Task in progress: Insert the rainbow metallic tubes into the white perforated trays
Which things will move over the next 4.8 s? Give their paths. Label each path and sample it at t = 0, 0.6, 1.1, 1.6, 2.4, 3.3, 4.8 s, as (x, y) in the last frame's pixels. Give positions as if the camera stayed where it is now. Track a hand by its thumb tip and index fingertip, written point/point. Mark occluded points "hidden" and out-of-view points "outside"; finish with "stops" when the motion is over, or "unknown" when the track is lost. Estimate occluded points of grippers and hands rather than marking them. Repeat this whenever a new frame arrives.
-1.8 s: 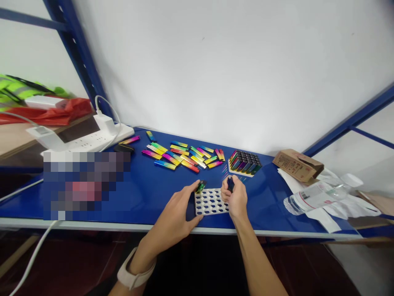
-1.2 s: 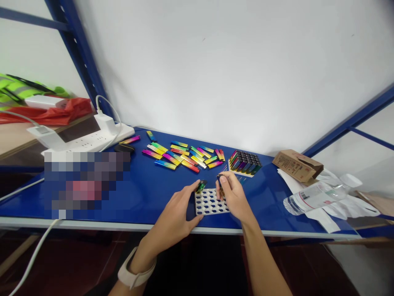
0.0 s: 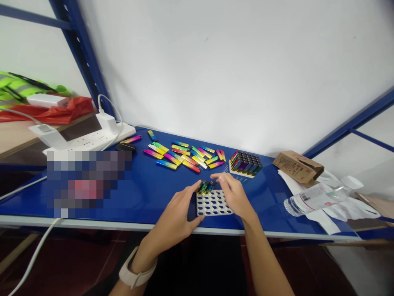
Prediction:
magenta rainbow metallic tube: (216, 165) (225, 174) (225, 177) (237, 176) (231, 178) (233, 187) (215, 187)
right hand: (220, 178)/(210, 177) (220, 173)/(220, 177) (224, 180)/(226, 175) (231, 174)/(232, 172) (230, 177)/(223, 179) (235, 176)/(230, 194) (219, 188)/(214, 184)

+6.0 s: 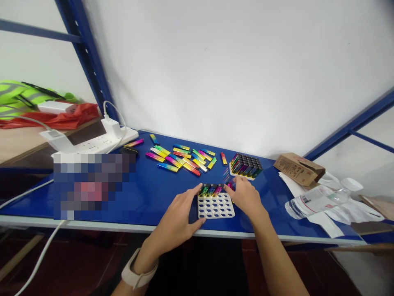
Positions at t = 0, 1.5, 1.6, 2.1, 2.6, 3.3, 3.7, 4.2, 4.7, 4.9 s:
magenta rainbow metallic tube: (230, 182) (243, 191) (244, 190) (241, 184) (224, 189) stops
red rainbow metallic tube: (223, 159) (223, 159) (223, 159) (223, 159) (223, 159) (222, 156) (223, 167) (225, 182) (243, 185) (246, 185)
right hand: (225, 184)/(232, 183) (245, 184)/(240, 195) (245, 182)/(240, 195) (236, 184)/(233, 183) (227, 190)/(224, 187) (221, 163)/(219, 158) (222, 169)/(222, 166) (227, 185)/(227, 183) (240, 183)/(238, 186) (244, 183)/(237, 185)

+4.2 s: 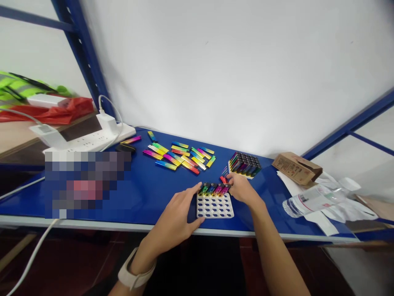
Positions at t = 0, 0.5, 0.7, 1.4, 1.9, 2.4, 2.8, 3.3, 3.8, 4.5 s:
red rainbow metallic tube: (224, 181) (243, 184) (247, 184) (246, 192) (243, 186) (230, 189) (229, 190) (222, 186) stops
red and gold metallic tube: (190, 168) (190, 168) (190, 168) (190, 168) (190, 168) (190, 168) (190, 168) (190, 168) (189, 167) (205, 150)
right hand: (226, 184)/(226, 182) (240, 182)/(237, 185) (245, 183)/(237, 185) (246, 184)/(241, 198) (238, 186)/(238, 186) (232, 189)/(230, 183) (230, 192)/(228, 187) (224, 170)/(221, 170) (194, 173)/(202, 170) (209, 160)/(215, 162)

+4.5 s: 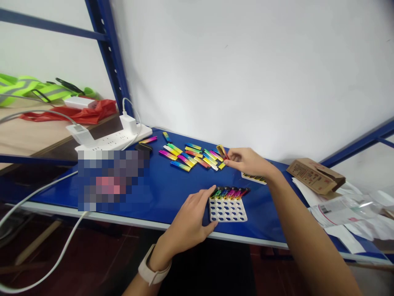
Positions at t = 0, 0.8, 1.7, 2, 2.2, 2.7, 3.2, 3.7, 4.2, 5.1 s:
white perforated tray: (228, 210) (228, 200) (229, 200) (229, 200) (229, 200) (229, 199) (231, 200) stops
red and gold metallic tube: (222, 153) (259, 197) (266, 208) (261, 206) (255, 202) (255, 207) (259, 208) (258, 206) (230, 195) (223, 190)
left hand: (215, 220)/(217, 187) (216, 210)/(213, 183) stops
right hand: (225, 163)/(231, 164) (254, 201)/(250, 203) (266, 198)/(259, 203) (263, 199)/(249, 195) (251, 201)/(248, 197) (253, 200)/(244, 198) (259, 198)/(254, 214) (261, 196)/(251, 208) (229, 198)/(226, 192) (201, 169)/(201, 171)

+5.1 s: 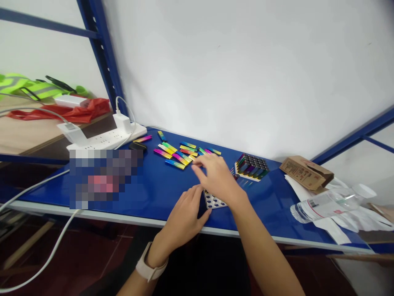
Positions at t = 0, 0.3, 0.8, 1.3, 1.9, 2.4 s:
blue and gold metallic tube: (175, 164) (171, 169) (163, 179) (203, 189) (261, 204) (256, 205)
left hand: (209, 208)/(208, 187) (208, 208)/(212, 188) (207, 209)/(210, 186) (202, 202)/(200, 183) (151, 163)/(139, 150) (149, 171)/(136, 156)
right hand: (194, 166)/(194, 168) (171, 170)/(169, 163) (170, 185)/(169, 180) unknown

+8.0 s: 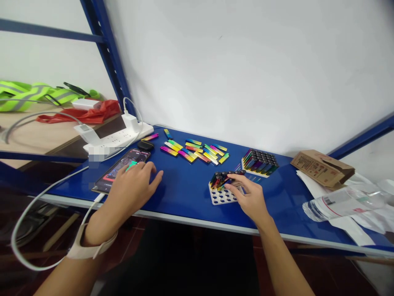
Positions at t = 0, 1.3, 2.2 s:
left hand: (161, 173)/(153, 174) (160, 172)/(148, 181) (162, 173)/(151, 179)

